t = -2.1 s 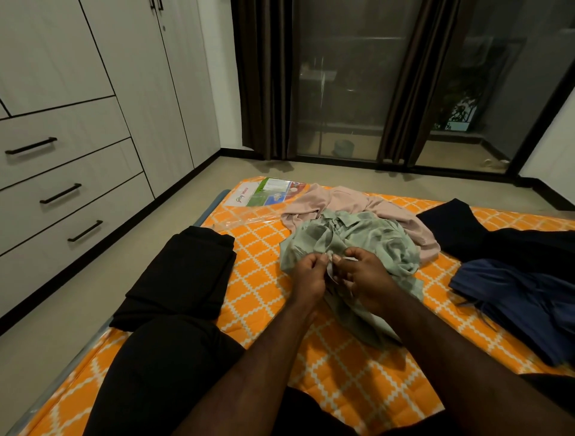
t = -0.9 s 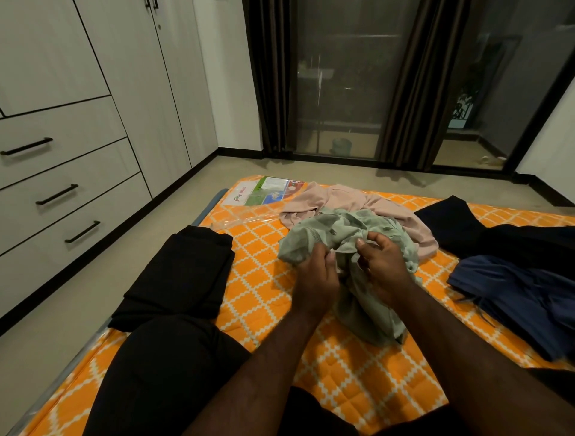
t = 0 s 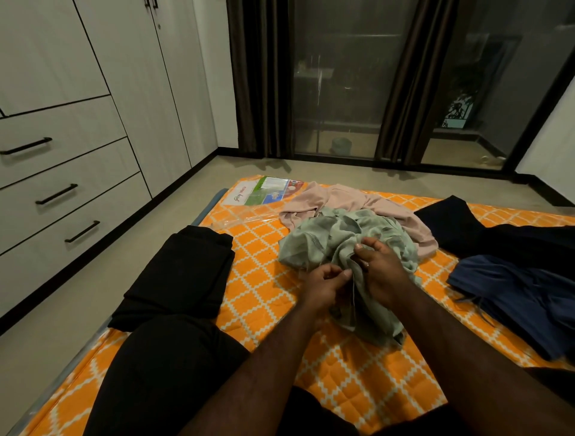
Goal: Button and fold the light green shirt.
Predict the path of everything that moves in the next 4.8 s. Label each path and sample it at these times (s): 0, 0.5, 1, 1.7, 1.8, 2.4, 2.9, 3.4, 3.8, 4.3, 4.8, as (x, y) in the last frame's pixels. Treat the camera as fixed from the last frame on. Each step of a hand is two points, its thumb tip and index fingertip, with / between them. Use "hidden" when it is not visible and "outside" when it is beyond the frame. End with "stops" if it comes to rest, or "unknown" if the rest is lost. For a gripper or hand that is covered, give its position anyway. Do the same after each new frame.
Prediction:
light green patterned shirt: (350, 261) (354, 276) (353, 278) (356, 288) (355, 288) (354, 289) (353, 290) (353, 290) (353, 289) (351, 286) (349, 287)
left hand: (350, 273)/(350, 277) (338, 265)/(336, 271) (339, 273)/(342, 266) (337, 272)/(338, 267) (337, 274)/(338, 268) (338, 273)/(328, 266) (338, 274)/(329, 269) (338, 276)/(337, 276) (332, 272)/(337, 277) (336, 269)/(341, 266) (331, 268)/(333, 267)
right hand: (353, 245)/(351, 239) (343, 264)/(342, 261) (348, 264)/(346, 256) (344, 274)/(344, 259) (345, 275)/(345, 257) (342, 277)/(340, 253) (342, 276)/(341, 253) (343, 277)/(341, 255) (337, 273)/(340, 248) (342, 266)/(345, 245) (335, 266)/(343, 238)

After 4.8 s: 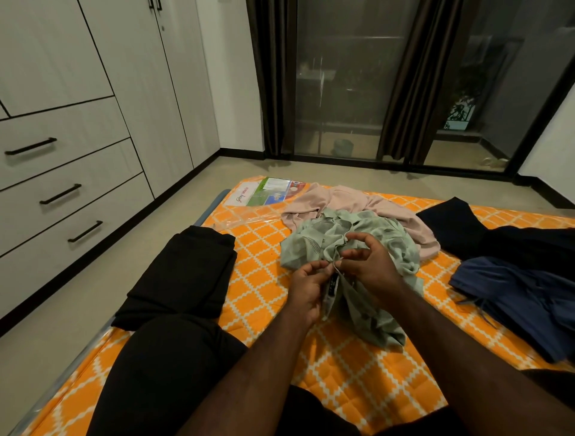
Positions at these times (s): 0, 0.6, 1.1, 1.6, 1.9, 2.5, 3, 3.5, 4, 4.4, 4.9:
light green patterned shirt: (350, 288) (343, 297) (345, 277) (354, 251) (353, 256) (354, 250) (354, 256) (354, 282) (361, 265) (326, 283) (332, 288)
left hand: (333, 269)/(335, 268) (326, 264)/(331, 271) (339, 269)/(338, 277) (324, 254)/(317, 268) (314, 272)/(320, 270) (308, 252)/(316, 269) (322, 279)/(316, 268) (337, 264)/(330, 254) (314, 245)/(302, 263) (293, 246)/(294, 256) (318, 236)/(311, 259)
right hand: (337, 267)/(345, 239) (329, 267)/(340, 242) (348, 253)/(346, 249) (333, 288)/(330, 282) (333, 294)/(326, 293) (331, 281)/(326, 271) (340, 296)/(328, 297) (370, 265)/(375, 252) (313, 282)/(304, 266) (339, 268)/(336, 244) (337, 258)/(338, 259)

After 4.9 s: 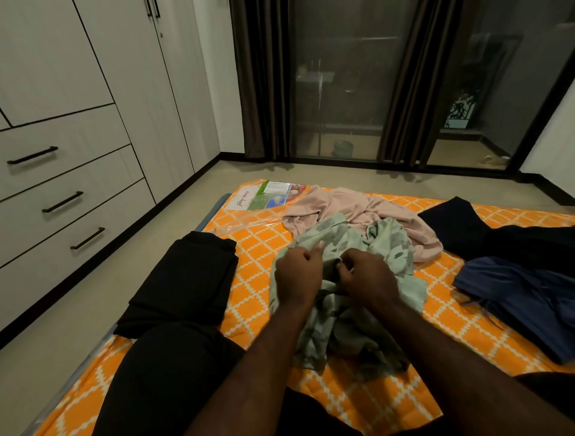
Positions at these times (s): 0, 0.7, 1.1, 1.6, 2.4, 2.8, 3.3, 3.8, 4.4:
light green patterned shirt: (334, 292) (334, 291) (337, 313) (335, 296) (336, 262) (335, 158) (343, 223) (333, 223) (331, 220)
left hand: (319, 239)/(312, 263) (326, 261)/(301, 246) (281, 274)/(274, 266) (283, 266)/(288, 268) (294, 171)/(284, 180) (276, 8)/(262, 14) (277, 243)/(284, 231) (275, 247)/(275, 244) (260, 159)/(263, 157)
right hand: (339, 261)/(340, 262) (343, 274)/(343, 257) (330, 297)/(322, 291) (334, 244)/(332, 239) (373, 173)/(368, 169) outside/(545, 5) (421, 240)/(414, 232) (353, 246)/(353, 239) (410, 162)/(411, 158)

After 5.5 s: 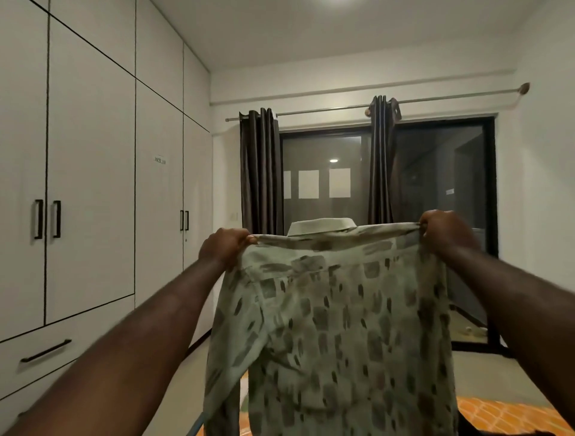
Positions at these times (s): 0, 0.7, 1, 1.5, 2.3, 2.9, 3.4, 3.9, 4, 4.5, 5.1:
light green patterned shirt: (341, 337) (336, 337) (336, 340) (321, 335) (328, 313) (334, 323) (337, 336) (322, 368) (320, 370) (328, 383) (319, 359)
left hand: (253, 236)/(248, 245) (271, 257)/(254, 260) (276, 284)/(272, 281) (240, 266)/(245, 259) (240, 248)/(246, 250) (258, 265)/(263, 264) (316, 306)/(319, 303) (328, 277)/(321, 279) (322, 275)/(319, 277) (314, 278)/(309, 268) (259, 266)/(250, 280)
right hand: (426, 231)/(420, 233) (425, 243)/(425, 242) (435, 251)/(436, 251) (400, 272)/(399, 270) (404, 252)/(403, 253) (411, 268)/(408, 272) (373, 270)/(362, 267) (344, 258)/(350, 261) (340, 260)/(345, 279) (340, 297)/(333, 297) (396, 276)/(391, 278)

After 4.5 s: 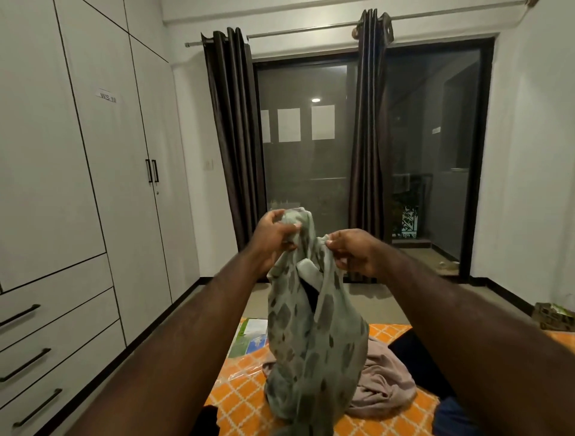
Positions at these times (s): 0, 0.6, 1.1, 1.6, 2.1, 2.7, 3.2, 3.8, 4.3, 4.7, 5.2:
light green patterned shirt: (316, 337) (306, 313) (313, 309) (317, 311) (318, 315) (313, 302) (352, 329) (358, 325) (338, 325) (317, 318) (316, 308)
left hand: (298, 227)/(292, 215) (233, 216)/(224, 233) (230, 213)/(231, 217) (245, 229)/(240, 225) (250, 255)/(244, 245) (219, 207)/(215, 211) (251, 275)/(244, 262) (341, 370)/(333, 359) (259, 310)/(255, 304) (253, 234)/(244, 239) (244, 211)/(240, 213)
right hand: (329, 246)/(321, 246) (392, 219)/(386, 222) (395, 222)/(397, 219) (414, 205)/(414, 214) (420, 206)/(425, 209) (391, 235)/(397, 215) (396, 220)/(390, 221) (378, 205)/(371, 212) (389, 210)/(382, 216) (409, 227)/(406, 230) (425, 216)/(413, 216)

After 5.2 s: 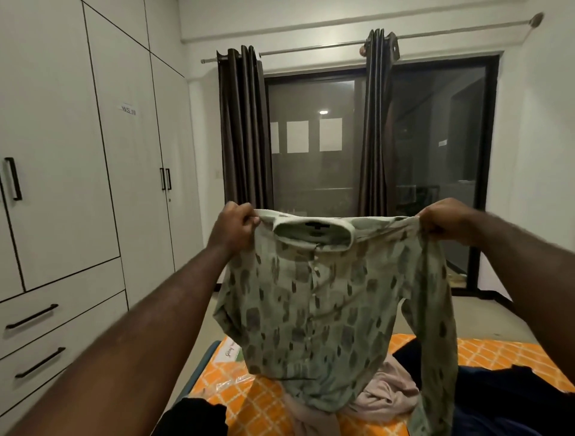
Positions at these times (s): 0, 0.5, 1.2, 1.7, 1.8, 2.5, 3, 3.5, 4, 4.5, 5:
light green patterned shirt: (323, 310) (327, 292) (327, 296) (384, 326) (379, 318) (366, 310) (345, 316) (344, 326) (336, 305) (327, 283) (328, 260)
left hand: (257, 218)/(254, 220) (242, 182)/(244, 187) (235, 210)/(242, 209) (373, 358)/(363, 343) (399, 385)/(389, 376) (309, 305)/(304, 308) (289, 288)/(284, 278) (281, 275)/(278, 267) (258, 259)/(260, 255) (255, 216)/(255, 220) (249, 213)/(254, 209)
right hand: (427, 226)/(415, 226) (429, 179)/(427, 179) (437, 191)/(438, 193) (404, 215)/(404, 214) (400, 212)/(402, 210) (427, 188)/(425, 191) (433, 206)/(434, 205) (439, 223)/(440, 223) (444, 210)/(441, 222) (415, 205)/(407, 201) (440, 214)/(438, 210)

